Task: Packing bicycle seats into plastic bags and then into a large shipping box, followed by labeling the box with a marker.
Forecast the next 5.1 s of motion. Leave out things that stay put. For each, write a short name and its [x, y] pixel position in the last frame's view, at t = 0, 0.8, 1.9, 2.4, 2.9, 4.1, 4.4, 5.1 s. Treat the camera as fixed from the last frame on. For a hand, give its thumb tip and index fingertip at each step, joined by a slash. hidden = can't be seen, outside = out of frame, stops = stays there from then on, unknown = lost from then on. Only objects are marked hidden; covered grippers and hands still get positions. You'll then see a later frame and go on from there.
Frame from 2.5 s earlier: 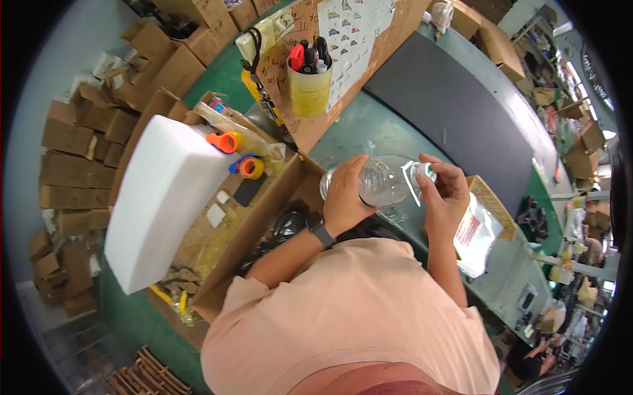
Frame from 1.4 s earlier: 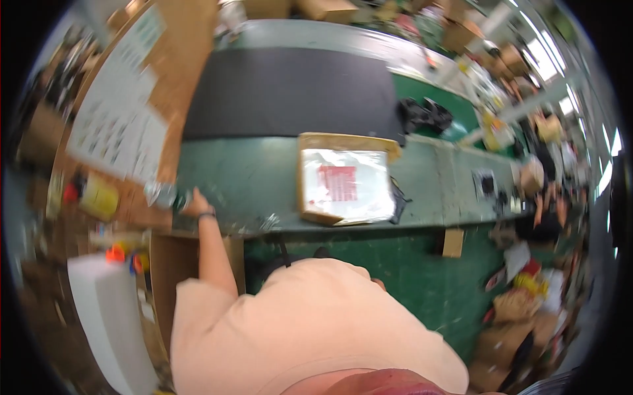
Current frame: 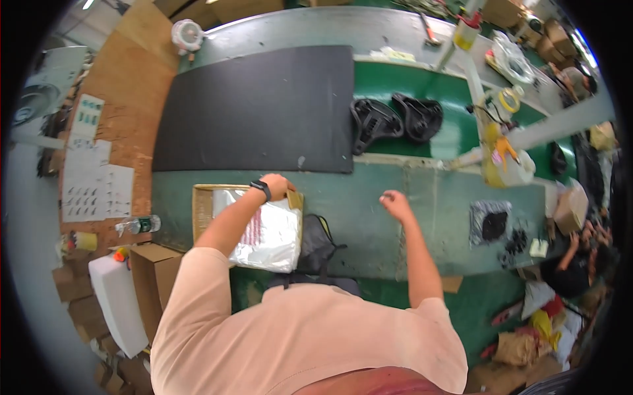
shallow cardboard tray of plastic bags: [248, 227] [251, 223] [225, 228] stops
black bicycle seat: [375, 122] [381, 212] [326, 270] [327, 280] [317, 292] [203, 297] [196, 271] [285, 183]
clear plastic bag: hidden hidden hidden hidden hidden [215, 236] [208, 245] [231, 154]
left hand: [287, 195]/[294, 190] [286, 193]/[295, 189] [295, 229]/[290, 225] [301, 234]/[294, 225] [300, 234]/[294, 222] [191, 234]/[189, 221] [239, 264]/[244, 262] [257, 155]/[259, 153]
right hand: [382, 198]/[385, 191] [375, 237]/[380, 232] [336, 283]/[352, 286] [341, 275]/[331, 274] [327, 281]/[315, 282] [256, 293]/[245, 260] [250, 276]/[237, 265] [292, 234]/[322, 207]

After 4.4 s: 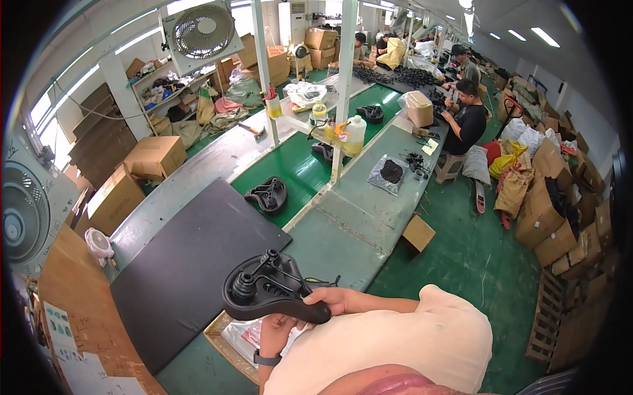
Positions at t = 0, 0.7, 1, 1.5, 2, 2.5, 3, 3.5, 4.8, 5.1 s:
black bicycle seat: [270, 288] [299, 263] [293, 262] [257, 280] [257, 254] [277, 260] [283, 251] [233, 285] [197, 344] [197, 344]
black bicycle seat: [267, 195] [267, 195] [267, 195] [267, 195] [267, 195] [267, 195] [267, 195] [267, 195] [362, 268] [368, 261]
clear plastic bag: [259, 334] [238, 282] [221, 283] [219, 259] [212, 271] [256, 240] [281, 241] [214, 281] [196, 344] [196, 344]
left hand: [293, 320]/[294, 317] [239, 232]/[239, 231] [240, 220]/[239, 219] [200, 220]/[207, 217] [203, 228]/[208, 214] [254, 221]/[256, 219] [280, 238]/[268, 229] [195, 248]/[199, 252] [302, 301]/[297, 305] [295, 302]/[294, 304]
right hand: [306, 301]/[292, 316] [300, 268]/[297, 240] [288, 249]/[278, 223] [263, 257]/[255, 240] [287, 248]/[264, 249] [308, 272]/[301, 236] [292, 244]/[292, 240] [251, 248]/[240, 238] [359, 292]/[380, 280] [376, 277]/[371, 279]

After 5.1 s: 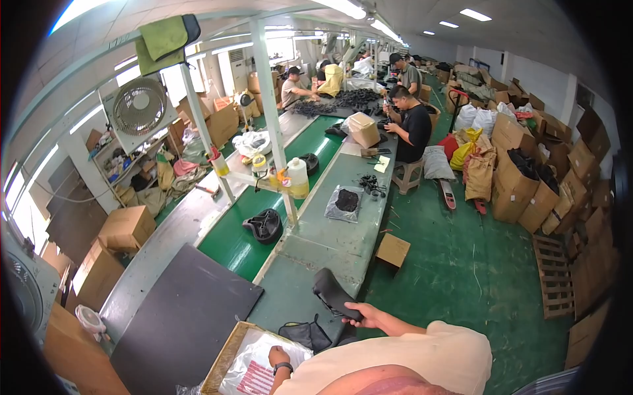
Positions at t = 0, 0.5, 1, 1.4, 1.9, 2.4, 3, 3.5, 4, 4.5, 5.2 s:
black bicycle seat: [334, 294] [316, 307] [267, 351] [263, 340] [267, 359] [227, 337] outside outside stops
black bicycle seat: [264, 225] [264, 225] [264, 225] [264, 225] [264, 225] [264, 225] [264, 225] [264, 225] [264, 225] [238, 259] [314, 281]
clear plastic bag: hidden [264, 367] [263, 386] [284, 392] outside [221, 343] outside outside stops
clear plastic bag: hidden hidden hidden hidden hidden hidden hidden outside [268, 367] [265, 381] [269, 382]
left hand: [279, 346]/[279, 348] [262, 368]/[261, 369] [287, 369]/[287, 366] outside [246, 394]/[243, 393] outside outside outside [280, 350]/[268, 350] [291, 355]/[278, 360] [281, 352]/[283, 355]
right hand: [347, 308]/[344, 310] [340, 326]/[331, 323] [298, 354]/[285, 363] [298, 348]/[288, 360] [303, 381]/[268, 371] [261, 387]/[251, 381] outside outside [275, 333]/[275, 338] [231, 248]/[235, 252] [326, 293]/[322, 277]

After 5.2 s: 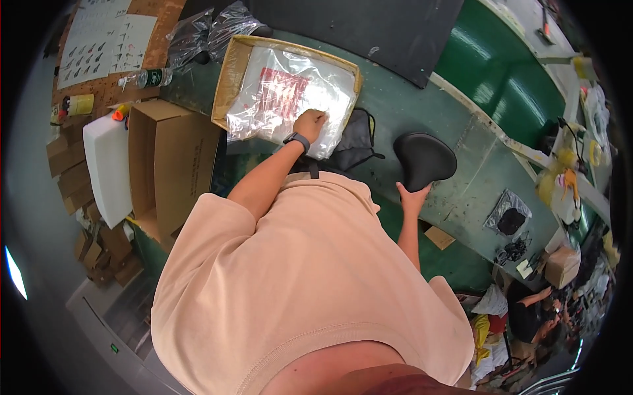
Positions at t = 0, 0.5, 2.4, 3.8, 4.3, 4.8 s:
black bicycle seat: [424, 160] [374, 140] [126, 185] [120, 45] [118, 58] [118, 58]
clear plastic bag: [277, 107] [257, 123] [95, 230] [104, 58] [105, 73] [105, 73]
left hand: [323, 117]/[320, 117] [298, 134]/[302, 133] [104, 194]/[105, 191] [143, 141]/[136, 133] [164, 169]/[158, 161] [183, 208]/[176, 202]
right hand: [404, 176]/[426, 174] [381, 183]/[366, 156] [151, 176]/[137, 158] [157, 42]/[153, 27] [173, 152]/[169, 147] [103, 131]/[103, 127]

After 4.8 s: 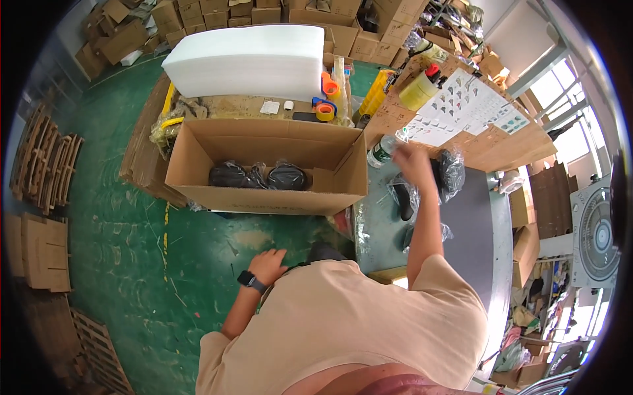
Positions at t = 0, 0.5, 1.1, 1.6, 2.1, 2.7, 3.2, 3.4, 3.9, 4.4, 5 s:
black marker pen: hidden hidden [453, 70] [172, 267] [88, 262] [83, 234] [51, 231] [42, 229] [26, 227] hidden hidden
left hand: [286, 267]/[284, 249] [299, 253]/[288, 237] [268, 262]/[259, 245] [175, 285]/[163, 271] [100, 270]/[104, 269] [78, 277]/[77, 276] unknown
right hand: [398, 154]/[398, 147] [427, 77]/[428, 75] [462, 60]/[468, 69] [177, 255]/[177, 252] [83, 262]/[84, 259] [85, 240]/[88, 237] [54, 237]/[56, 236] [48, 237]/[50, 237] [27, 229]/[28, 230] [19, 238]/[20, 238] unknown

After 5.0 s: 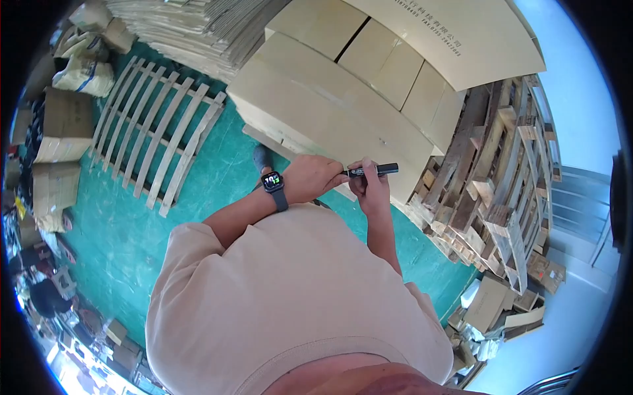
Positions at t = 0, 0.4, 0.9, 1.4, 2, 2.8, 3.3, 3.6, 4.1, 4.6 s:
black marker pen: [371, 171] [441, 126] [355, 89] [347, 86] [353, 91] [357, 99] [362, 104] [365, 103] [369, 105] [359, 107]
black marker cap: [343, 173] [327, 111] [266, 48] stops
left hand: [346, 179]/[335, 171] [331, 96]/[319, 112] [272, 47]/[263, 49] stops
right hand: [366, 159]/[352, 168] [445, 118]/[436, 121] [348, 84]/[349, 83] [338, 85]/[339, 79] [344, 88]/[346, 82] [349, 96]/[352, 90] [357, 99]/[359, 97] [361, 98]/[363, 94] [363, 99]/[364, 98] [356, 103]/[358, 97]

